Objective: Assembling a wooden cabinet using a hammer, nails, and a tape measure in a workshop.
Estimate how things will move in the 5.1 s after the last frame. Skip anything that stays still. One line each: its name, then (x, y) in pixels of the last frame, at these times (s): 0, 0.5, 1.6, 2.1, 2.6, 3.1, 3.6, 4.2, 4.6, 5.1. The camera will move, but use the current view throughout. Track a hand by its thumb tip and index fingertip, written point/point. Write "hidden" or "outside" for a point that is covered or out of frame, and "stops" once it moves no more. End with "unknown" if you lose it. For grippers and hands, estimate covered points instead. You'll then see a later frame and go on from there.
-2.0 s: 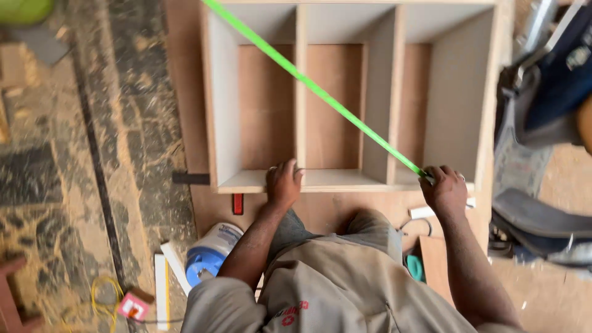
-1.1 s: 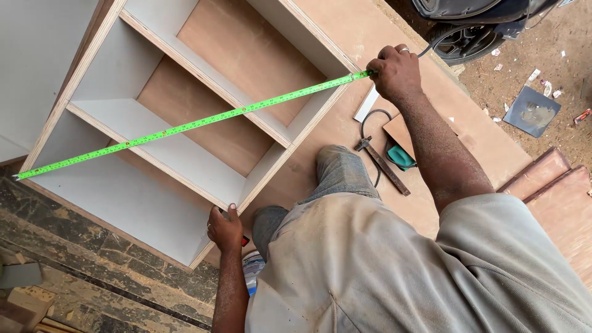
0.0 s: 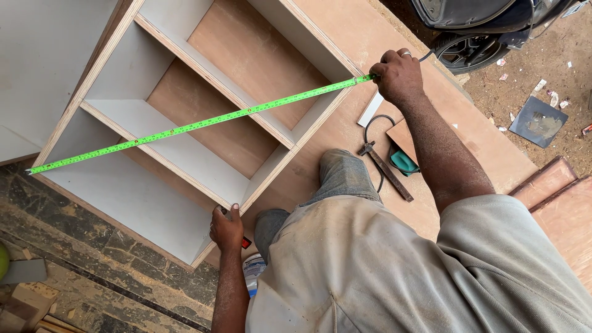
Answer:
tape measure with green blade: (376, 77) (347, 111) (220, 307) (241, 263) (245, 263) (231, 294) (248, 276) (248, 281) (247, 279) (213, 244)
left hand: (236, 207)/(222, 209) (260, 184)/(252, 180) (234, 283)/(240, 284) (241, 241)/(248, 241) (242, 241)/(249, 242) (236, 266)/(241, 269) (251, 254)/(258, 258) (249, 256)/(255, 259) (247, 255)/(254, 260) (212, 240)/(214, 243)
right hand: (375, 79)/(375, 75) (346, 118)/(345, 111) (274, 4)/(276, 7) (240, 52)/(242, 53) (240, 54)/(243, 55) (265, 85)/(270, 88) (257, 74)/(261, 79) (254, 30)/(258, 32) (248, 29)/(252, 32) (268, 86)/(267, 82)

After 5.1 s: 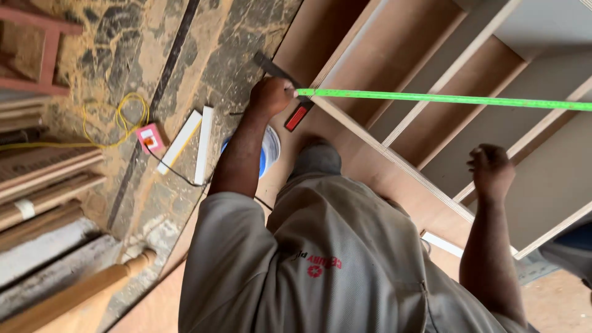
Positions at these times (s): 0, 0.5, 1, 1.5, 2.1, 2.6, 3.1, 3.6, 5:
tape measure with green blade: (290, 93) (287, 85) (285, 82) (295, 98) (332, 161) (321, 159) (301, 156) hidden (321, 168)
white glue bucket with blue lid: (264, 150) (264, 150) (264, 150) (264, 150) (264, 150) (264, 150) (264, 150) (242, 121) (236, 122)
left hand: (297, 93)/(290, 93) (291, 83)/(285, 86) (288, 79)/(284, 82) (302, 102)/(298, 103) (354, 149)/(349, 152) (336, 142)/(337, 149) (309, 157)/(305, 150) (232, 128)/(218, 120) (246, 124)/(201, 106)
right hand: (477, 148)/(478, 146) (421, 171)/(427, 166) (419, 169)/(426, 164) (423, 175)/(431, 168) (385, 194)/(391, 188) (380, 194)/(388, 188) (418, 165)/(443, 155) (350, 180)/(357, 165) (310, 166)/(315, 160)

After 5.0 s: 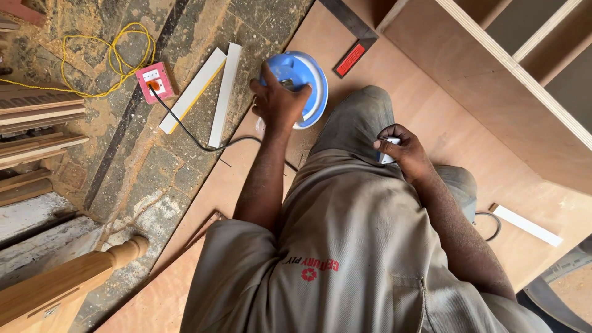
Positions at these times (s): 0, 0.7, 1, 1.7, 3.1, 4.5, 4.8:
tape measure with green blade: (388, 151) (396, 151) (395, 151) (392, 149) (528, 229) hidden hidden
white glue bucket with blue lid: (296, 89) (299, 84) (297, 86) (303, 85) (365, 41) stops
small clear plastic bag of nails: (268, 124) (268, 124) (268, 124) (268, 124) (268, 124) (268, 124) (335, 97)
left hand: (308, 92)/(260, 64) (312, 91)/(280, 54) (314, 91)/(286, 55) (321, 101)/(298, 57) (400, 117)/(404, 86) (322, 119)/(315, 131) (331, 101)/(330, 106)
right hand: (377, 147)/(381, 142) (386, 142)/(390, 139) (384, 142)/(389, 139) (381, 141)/(385, 139) (532, 226)/(536, 221) (541, 186)/(540, 176) (540, 176)/(542, 168)

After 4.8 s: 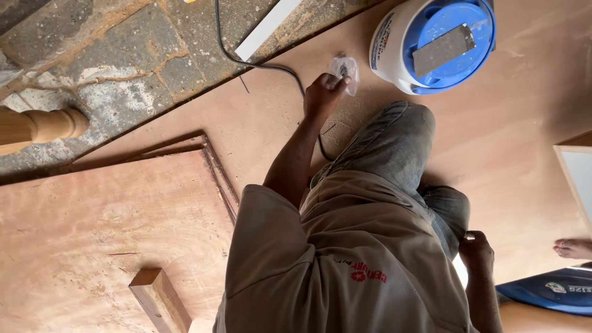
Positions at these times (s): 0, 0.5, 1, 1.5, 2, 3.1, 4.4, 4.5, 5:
small clear plastic bag of nails: (343, 73) (339, 57) (339, 57) (339, 57) (339, 57) (339, 57) (340, 42) (338, 40) (332, 60)
loose metal nail: (329, 129) (329, 129) (329, 129) (329, 129) (329, 129) (336, 97) hidden hidden hidden
left hand: (335, 76)/(329, 79) (260, 47)/(257, 48) (221, 53)/(217, 50) (257, 79)/(255, 77) (334, 62)/(332, 51) (337, 96)/(328, 93) (335, 45)/(327, 37) (335, 51)/(322, 35) (330, 64)/(325, 61)
right hand: (463, 238)/(466, 232) (454, 243)/(460, 238) (451, 230)/(458, 228) (450, 222)/(459, 222) (455, 222)/(462, 223) (457, 219)/(465, 221) (448, 215)/(457, 218) (448, 215)/(458, 217) (448, 213)/(453, 215)

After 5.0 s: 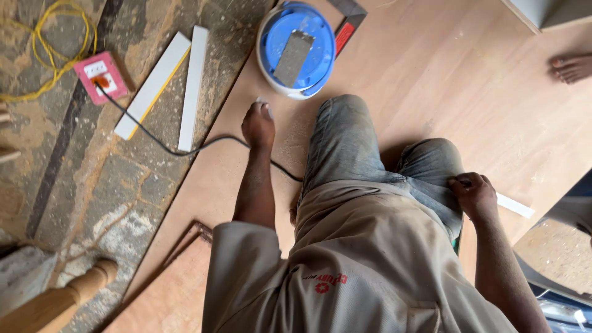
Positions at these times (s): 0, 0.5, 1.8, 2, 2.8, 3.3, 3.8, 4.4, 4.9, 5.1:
tape measure with green blade: hidden (447, 224) (465, 214) (535, 227) outside outside (354, 224) outside outside outside
small clear plastic bag of nails: (264, 105) (306, 160) (448, 147) (444, 123) outside (522, 197) (404, 240) (176, 144) outside outside
hammer with wooden handle: hidden (476, 231) (473, 212) (543, 227) outside outside outside outside outside outside
left hand: (268, 106)/(263, 106) (307, 149)/(300, 146) (451, 112)/(442, 113) (451, 83)/(441, 83) outside outside (348, 200)/(326, 191) outside/(64, 41) outside outside
right hand: (453, 180)/(461, 178) (450, 241)/(447, 243) (459, 209)/(463, 217) (514, 224)/(520, 227) outside outside outside outside outside outside

